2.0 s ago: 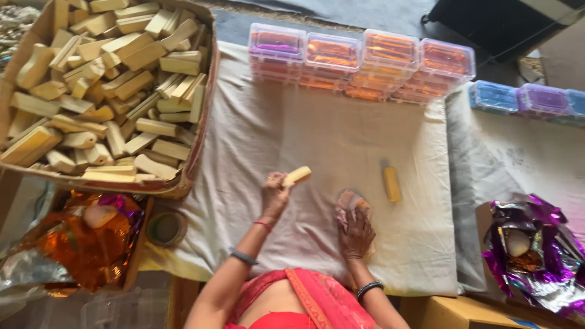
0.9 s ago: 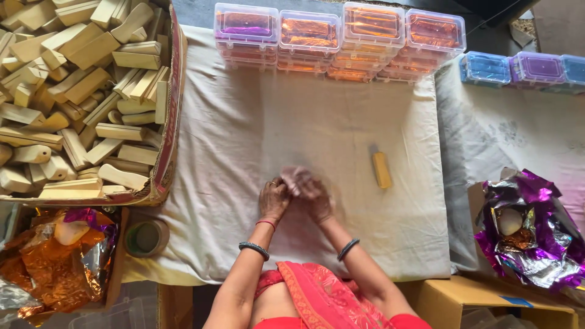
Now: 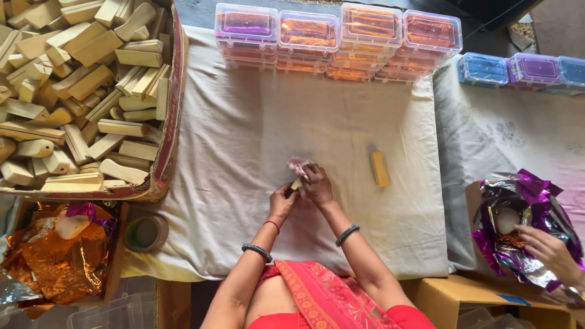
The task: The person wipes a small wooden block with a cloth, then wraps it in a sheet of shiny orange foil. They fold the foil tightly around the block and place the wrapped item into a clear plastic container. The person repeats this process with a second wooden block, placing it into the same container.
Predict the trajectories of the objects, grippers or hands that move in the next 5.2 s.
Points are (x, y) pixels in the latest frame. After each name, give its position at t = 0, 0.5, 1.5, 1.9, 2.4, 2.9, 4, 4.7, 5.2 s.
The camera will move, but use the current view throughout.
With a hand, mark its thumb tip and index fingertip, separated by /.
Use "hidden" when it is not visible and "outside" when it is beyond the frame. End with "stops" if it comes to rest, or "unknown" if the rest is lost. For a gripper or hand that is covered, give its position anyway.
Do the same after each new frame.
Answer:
small wooden block: (295, 185) (296, 170) hidden hidden (294, 176) hidden (302, 188) (283, 176) (305, 183)
pink wiping cloth: (301, 168) (298, 183) (284, 174) (292, 171) (283, 206) (295, 167) (307, 172) (301, 192) (308, 165)
left hand: (297, 191)/(293, 181) (291, 184)/(293, 185) (282, 184)/(288, 185) (292, 182)/(299, 183) (290, 179)/(297, 189) (293, 180)/(300, 195) (301, 184)/(306, 196) (273, 170)/(289, 176) (302, 177)/(312, 187)
right hand: (301, 177)/(302, 166) (295, 196)/(296, 185) (285, 192)/(284, 177) (294, 186)/(295, 172) (291, 214)/(289, 208) (298, 178)/(298, 168) (312, 164)/(307, 160) (305, 206)/(309, 204) (311, 165)/(310, 169)

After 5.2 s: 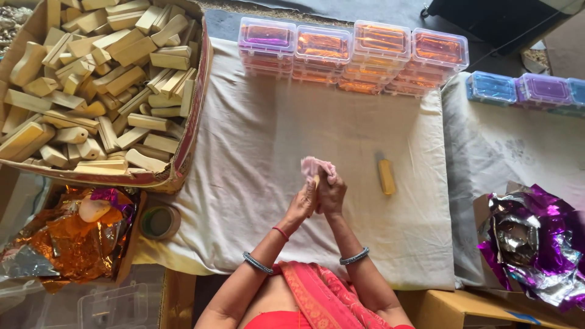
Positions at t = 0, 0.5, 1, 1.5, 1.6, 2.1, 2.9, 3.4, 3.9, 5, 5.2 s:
small wooden block: (314, 186) (286, 175) (306, 197) (287, 185) (287, 185) (300, 183) (306, 205) (289, 191) (311, 209) (308, 194) (287, 192)
pink wiping cloth: (318, 169) (311, 210) (312, 171) (300, 202) (306, 207) (298, 209) (316, 184) (307, 214) (319, 182) (315, 189) (304, 214)
left hand: (312, 179)/(321, 190) (279, 167)/(291, 170) (301, 182)/(313, 194) (283, 175)/(297, 178) (278, 175)/(293, 180) (293, 179)/(302, 188) (307, 184)/(317, 197) (282, 178)/(291, 186) (313, 188)/(319, 197) (307, 189)/(312, 199) (284, 184)/(293, 189)
right hand: (321, 169)/(320, 173) (310, 207)/(310, 203) (310, 172)/(309, 168) (298, 209)/(300, 195) (304, 212)/(305, 205) (298, 217)/(300, 208) (314, 184)/(311, 182) (307, 216)/(304, 216) (318, 181)/(321, 179) (315, 184)/(312, 181) (300, 213)/(303, 208)

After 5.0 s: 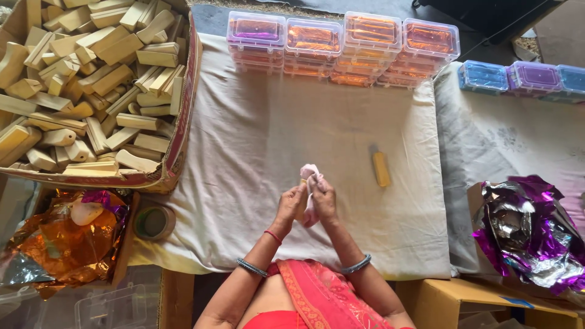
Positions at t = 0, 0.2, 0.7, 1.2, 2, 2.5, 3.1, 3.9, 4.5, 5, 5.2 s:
small wooden block: (303, 190) (283, 188) (312, 194) (360, 174) (376, 158) stops
pink wiping cloth: (311, 185) (299, 210) (370, 204) (384, 216) stops
orange and silver foil sheet: hidden hidden hidden hidden (65, 263) (76, 246) (79, 240) (66, 250) (274, 187) (305, 201) (300, 205)
left hand: (302, 185)/(308, 195) (280, 181)/(289, 185) (309, 188)/(313, 184) (312, 212)/(313, 212) (87, 284)/(94, 279) (71, 247)/(63, 247) (94, 250)/(84, 256) (20, 254)/(27, 254) (297, 200)/(299, 189) (326, 229)/(325, 222) (320, 230)/(321, 221)
right hand: (311, 179)/(308, 177) (296, 209)/(299, 204) (357, 210)/(362, 199) (360, 179)/(366, 186) (365, 201)/(375, 194) (367, 201)/(376, 196) (364, 200)/(372, 193) (366, 205)/(374, 196) (351, 205)/(354, 198) (335, 202)/(348, 180) (335, 209)/(335, 197)

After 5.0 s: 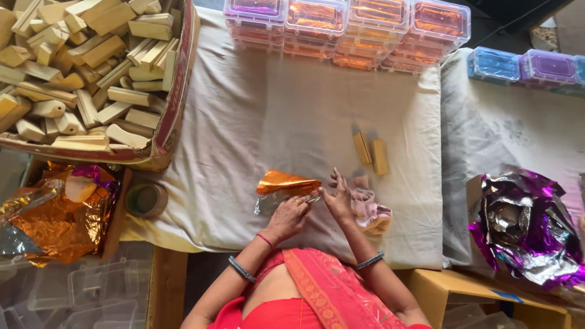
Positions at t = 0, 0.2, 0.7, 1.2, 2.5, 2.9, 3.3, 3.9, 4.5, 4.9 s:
small wooden block: (362, 148) (362, 148) (362, 148) (362, 148) (362, 148) (362, 148) (362, 148) (355, 151) (314, 144) (307, 147)
orange and silver foil sheet: (287, 186) (283, 191) (285, 182) (289, 179) (302, 162) stops
left hand: (308, 216)/(307, 209) (303, 217)/(305, 208) (300, 225)/(308, 214) (302, 226)/(305, 211) (310, 195)/(315, 174) (313, 199)/(314, 167) (318, 204)/(315, 165) stops
right hand: (319, 190)/(334, 167) (318, 196)/(319, 184) (308, 189)/(304, 171) (288, 204)/(286, 186) (330, 149)/(332, 135) (315, 164)/(315, 150) (346, 163)/(347, 151) (357, 157)/(360, 150) (316, 151)/(318, 138) (311, 153)/(312, 141)

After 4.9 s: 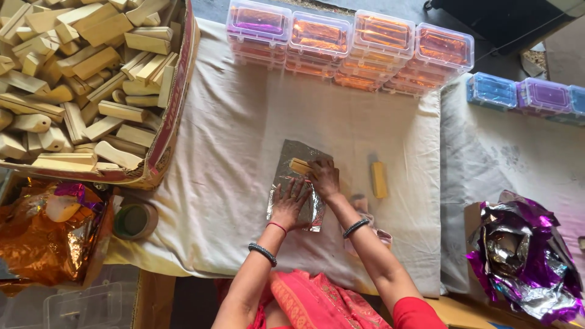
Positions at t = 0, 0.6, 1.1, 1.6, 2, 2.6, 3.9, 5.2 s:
left hand: (309, 229)/(311, 188) (310, 228)/(311, 188) (311, 227)/(311, 189) (310, 228)/(312, 188) (307, 197)/(305, 178) (281, 168)/(278, 162) (293, 168)/(296, 162) (316, 198)/(315, 182)
right hand: (307, 174)/(308, 162) (309, 165)/(311, 152) (312, 154)/(313, 150) (310, 176)/(307, 170) (311, 181)/(308, 171) (312, 183)/(308, 169) (314, 170)/(316, 166) (313, 173)/(311, 164)

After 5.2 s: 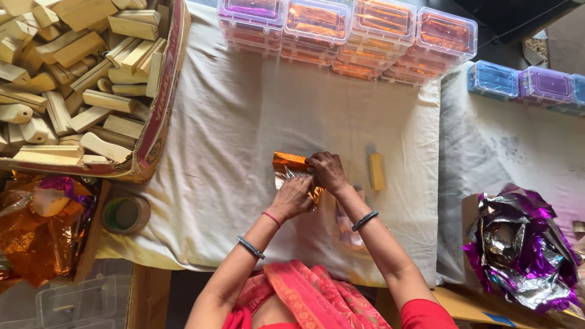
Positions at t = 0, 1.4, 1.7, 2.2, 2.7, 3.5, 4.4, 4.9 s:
orange and silver foil sheet: (296, 176) (291, 181) (292, 177) (290, 178) (290, 186) (290, 187) (292, 172) (293, 174)
left hand: (312, 196)/(311, 179) (306, 207)/(303, 182) (304, 191)/(300, 169) (291, 183)/(277, 168) (304, 232)/(306, 213) (303, 236)/(307, 209) (306, 221)/(310, 197) (305, 223)/(310, 196)
right hand: (309, 169)/(307, 161) (307, 170)/(307, 163) (306, 171)/(306, 164) (308, 175)/(306, 167) (305, 176)/(305, 166) (300, 180)/(302, 172) (306, 163)/(306, 151) (309, 166)/(311, 155)

